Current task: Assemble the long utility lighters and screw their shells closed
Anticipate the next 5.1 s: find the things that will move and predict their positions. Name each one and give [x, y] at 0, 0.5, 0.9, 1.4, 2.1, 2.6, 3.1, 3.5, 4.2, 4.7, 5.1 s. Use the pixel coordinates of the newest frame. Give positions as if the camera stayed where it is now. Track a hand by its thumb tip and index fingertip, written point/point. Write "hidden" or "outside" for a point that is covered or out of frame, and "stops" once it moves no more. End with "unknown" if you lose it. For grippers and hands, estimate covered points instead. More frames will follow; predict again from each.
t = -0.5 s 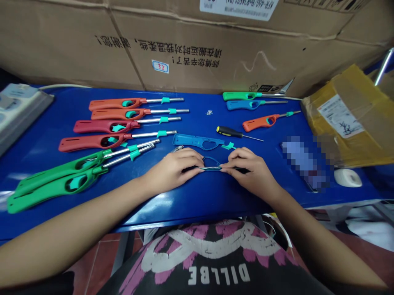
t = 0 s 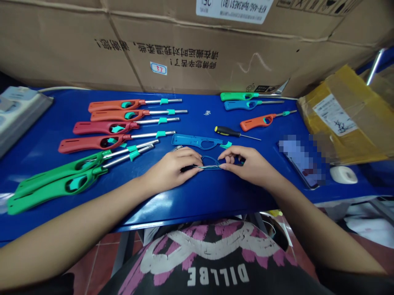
teal plastic trigger: [227, 145] [227, 145] [227, 145] [227, 145] [227, 145] [227, 145] [227, 148] [227, 149] [216, 157] [209, 162] [204, 163]
small black piezo igniter: hidden [192, 169] [191, 170] [191, 170] [195, 164] [195, 162] [195, 163] [196, 162] stops
left hand: [203, 170]/[205, 171] [203, 172]/[205, 171] [203, 173]/[205, 173] [203, 172]/[210, 170] [201, 169]/[204, 165] [193, 167]/[192, 163] [190, 166]/[190, 166] [192, 164]/[191, 165] [192, 165]/[191, 165] [193, 163]/[193, 164] [194, 163]/[194, 164]
right hand: [222, 165]/[221, 163] [222, 166]/[216, 165] [219, 166]/[220, 168] [220, 169]/[218, 168] [217, 169]/[219, 170] [215, 170]/[218, 169] [232, 151]/[226, 145] [223, 149]/[224, 151] [225, 158]/[224, 162] [217, 164]/[216, 167] [215, 165]/[211, 168]

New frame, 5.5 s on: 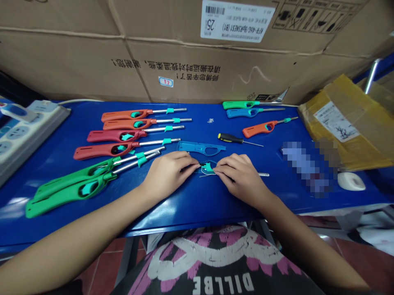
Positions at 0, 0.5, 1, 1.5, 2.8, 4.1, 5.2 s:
left hand: [199, 166]/[198, 166] [198, 167]/[198, 166] [198, 168]/[198, 167] [198, 164]/[199, 165] [200, 172]/[199, 164] [199, 173]/[203, 165] [203, 173]/[209, 159]
right hand: [217, 172]/[214, 174] [219, 172]/[216, 174] [216, 176]/[211, 170] [218, 175]/[211, 170] [215, 178]/[208, 164] [218, 184]/[208, 171] [220, 182]/[210, 163]

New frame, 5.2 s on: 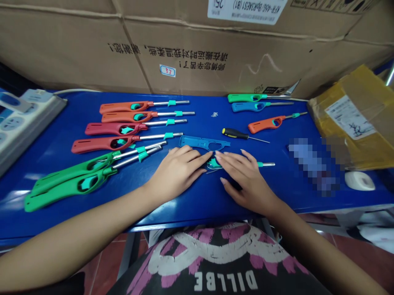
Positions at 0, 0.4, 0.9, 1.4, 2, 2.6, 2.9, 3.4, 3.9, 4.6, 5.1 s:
clear gas tank with valve: hidden hidden hidden [180, 150] [187, 149] [204, 163] stops
left hand: [206, 169]/[212, 155] [206, 170]/[211, 156] [206, 169]/[210, 156] [184, 149]/[180, 145] [190, 153]/[187, 150] [205, 167]/[208, 162] [207, 167]/[207, 162] [205, 168]/[208, 162] stops
right hand: [224, 179]/[214, 159] [226, 181]/[214, 166] [226, 178]/[216, 167] [229, 176]/[220, 162] [226, 177]/[218, 171] [220, 174]/[218, 173] [220, 173]/[219, 174] [222, 165]/[215, 165] [220, 166]/[215, 165] [220, 164]/[213, 163] [220, 164]/[212, 164]

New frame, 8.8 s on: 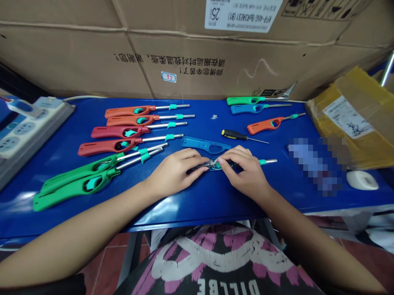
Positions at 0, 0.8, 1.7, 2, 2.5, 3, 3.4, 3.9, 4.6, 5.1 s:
clear gas tank with valve: [206, 164] [206, 164] [199, 163] [198, 163] [197, 162] [195, 163] [194, 163] hidden hidden hidden
left hand: [207, 169]/[212, 163] [206, 169]/[212, 164] [194, 167]/[201, 167] [195, 164]/[202, 162] [192, 165]/[198, 163] [193, 166]/[192, 166] [197, 168]/[201, 161] [210, 167]/[211, 164] [209, 170]/[209, 170] [208, 171]/[210, 170]
right hand: [220, 159]/[218, 164] [219, 163]/[217, 166] [214, 171]/[204, 165] [214, 171]/[205, 163] [215, 171]/[204, 163] [211, 175]/[201, 163] [225, 166]/[220, 162] [220, 165]/[219, 166] [222, 166]/[221, 168] [223, 168]/[220, 172]

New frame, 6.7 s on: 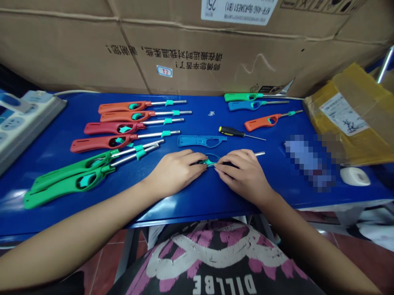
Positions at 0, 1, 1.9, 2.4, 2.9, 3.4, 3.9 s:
left hand: [206, 170]/[206, 169] [205, 169]/[209, 168] [204, 168]/[209, 167] [204, 167]/[209, 167] [203, 166]/[208, 166] [200, 161]/[202, 156] [189, 150]/[195, 140]
right hand: [218, 168]/[216, 170] [216, 168]/[215, 169] [220, 166]/[216, 169] [225, 162]/[222, 165] [225, 159]/[224, 162] [223, 149]/[218, 147] [218, 143]/[218, 145]

